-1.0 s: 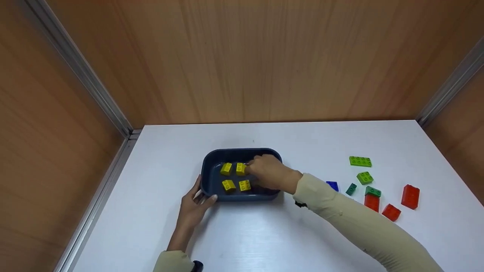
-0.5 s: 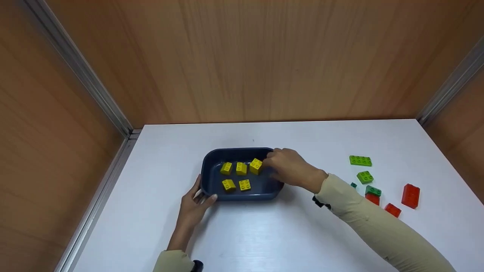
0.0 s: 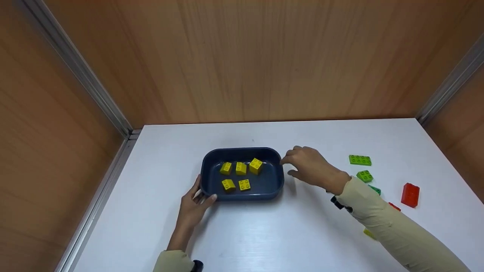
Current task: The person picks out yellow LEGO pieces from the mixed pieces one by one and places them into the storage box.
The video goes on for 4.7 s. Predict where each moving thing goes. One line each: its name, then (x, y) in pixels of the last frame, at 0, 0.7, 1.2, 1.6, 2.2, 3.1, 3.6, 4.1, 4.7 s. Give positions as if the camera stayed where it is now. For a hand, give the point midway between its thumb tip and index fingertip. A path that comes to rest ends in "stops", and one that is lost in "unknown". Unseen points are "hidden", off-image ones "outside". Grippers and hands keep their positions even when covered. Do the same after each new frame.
yellow LEGO brick: (370, 233) (370, 233) (370, 233) (370, 233) (370, 233) (374, 230) (369, 228) (349, 216) (325, 203)
right hand: (281, 170) (310, 177) (327, 188) (342, 199) (358, 216) (367, 235) (362, 233) (344, 217) (321, 204)

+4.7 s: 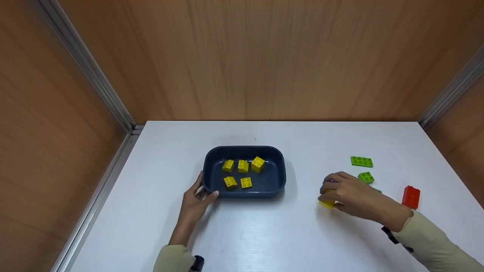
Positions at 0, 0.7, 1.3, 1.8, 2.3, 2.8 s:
yellow LEGO brick: (327, 202) (300, 184) (280, 176) (268, 175) (262, 177) (262, 177)
right hand: (322, 204) (294, 186) (276, 178) (263, 178) (256, 177) (256, 177)

